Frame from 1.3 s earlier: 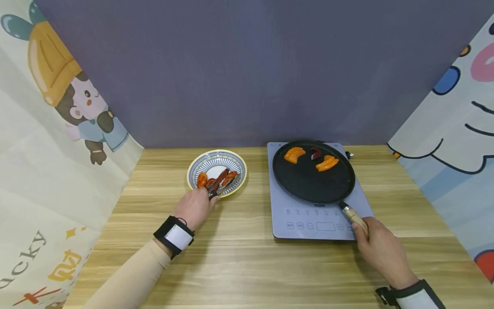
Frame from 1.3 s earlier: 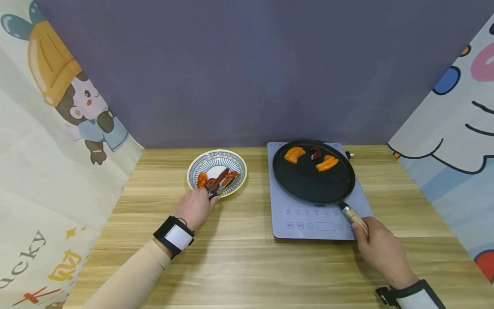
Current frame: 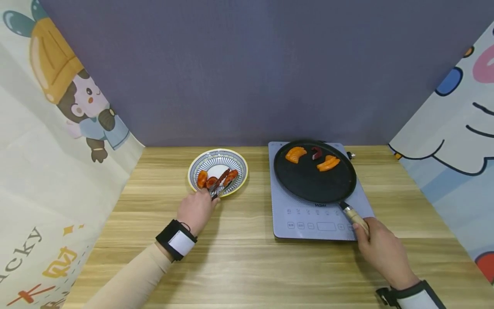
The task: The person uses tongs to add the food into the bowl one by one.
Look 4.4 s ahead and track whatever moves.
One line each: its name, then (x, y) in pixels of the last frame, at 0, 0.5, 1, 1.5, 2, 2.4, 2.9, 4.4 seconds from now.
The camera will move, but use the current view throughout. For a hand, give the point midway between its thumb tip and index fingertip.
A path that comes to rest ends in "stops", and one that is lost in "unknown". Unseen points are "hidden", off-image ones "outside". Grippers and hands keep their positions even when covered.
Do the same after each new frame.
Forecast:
metal tongs with black grips: (218, 187) (218, 187) (218, 186) (219, 184) (224, 181) (233, 179) (246, 177) (276, 178)
reddish chicken wing piece: (230, 178) (230, 178) (231, 175) (233, 173) (238, 168) (248, 166) (262, 164) (292, 169)
left hand: (212, 202) (213, 202) (212, 201) (212, 199) (216, 195) (225, 193) (238, 192) (268, 193)

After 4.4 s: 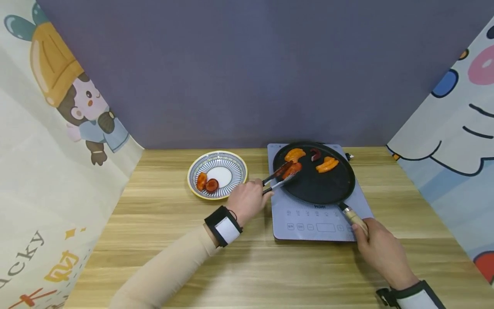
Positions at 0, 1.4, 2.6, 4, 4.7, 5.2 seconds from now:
metal tongs with black grips: (276, 179) (286, 176) (284, 177) (282, 182) (276, 185) (266, 187)
left hand: (268, 194) (278, 190) (275, 191) (274, 195) (266, 199) (255, 204)

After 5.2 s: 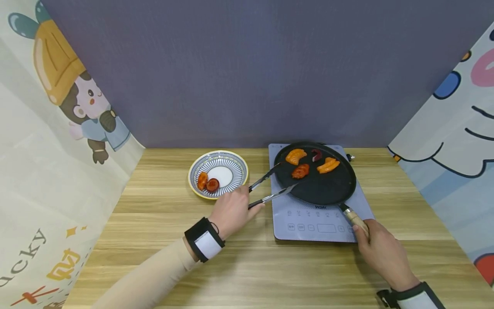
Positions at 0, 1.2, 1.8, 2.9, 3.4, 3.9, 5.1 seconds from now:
metal tongs with black grips: (267, 187) (239, 192) (227, 192) (210, 190) stops
left hand: (256, 204) (230, 205) (217, 205) (201, 207) (198, 206) stops

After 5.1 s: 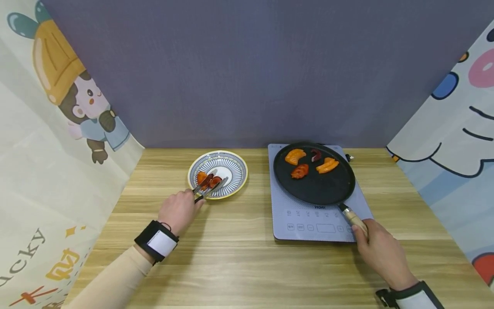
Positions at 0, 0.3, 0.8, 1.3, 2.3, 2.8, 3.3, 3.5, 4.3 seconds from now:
metal tongs with black grips: (206, 189) (206, 189) (208, 188) (210, 188) (209, 189) (213, 187) (219, 184) (221, 183) (232, 182)
round red-brown food piece: (215, 182) (216, 182) (218, 181) (220, 180) (222, 178) (225, 176) (232, 173) (235, 172) (246, 170)
left hand: (197, 204) (198, 205) (199, 204) (201, 204) (201, 205) (204, 203) (210, 202) (212, 201) (223, 200)

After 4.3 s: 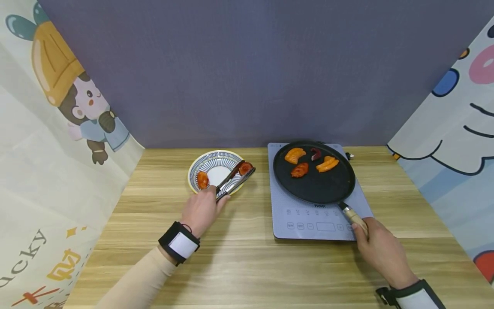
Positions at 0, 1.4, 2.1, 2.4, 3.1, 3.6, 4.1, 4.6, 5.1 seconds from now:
metal tongs with black grips: (232, 182) (262, 183) (280, 183) (287, 185) (303, 186) (311, 187) (317, 185) (321, 185) (324, 185)
round red-brown food piece: (245, 169) (277, 172) (296, 172) (304, 175) (319, 177) (327, 178) (330, 177) (334, 179) (336, 179)
left hand: (222, 200) (253, 200) (270, 200) (278, 201) (294, 201) (301, 201) (306, 198) (312, 199) (316, 198)

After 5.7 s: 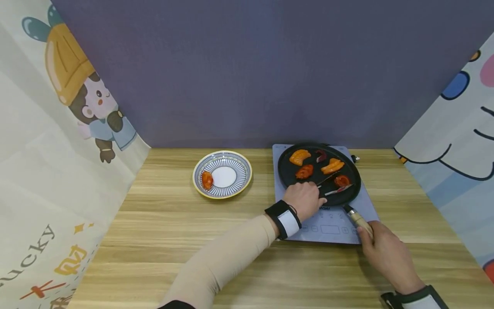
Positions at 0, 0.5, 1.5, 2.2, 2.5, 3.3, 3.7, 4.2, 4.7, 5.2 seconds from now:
metal tongs with black grips: (330, 187) (329, 186) (327, 191) (318, 194) (312, 196) (293, 199) (281, 199) (269, 198) (259, 197) (249, 198)
left hand: (322, 200) (319, 201) (316, 203) (308, 208) (303, 210) (283, 214) (274, 214) (262, 213) (253, 212) (243, 213)

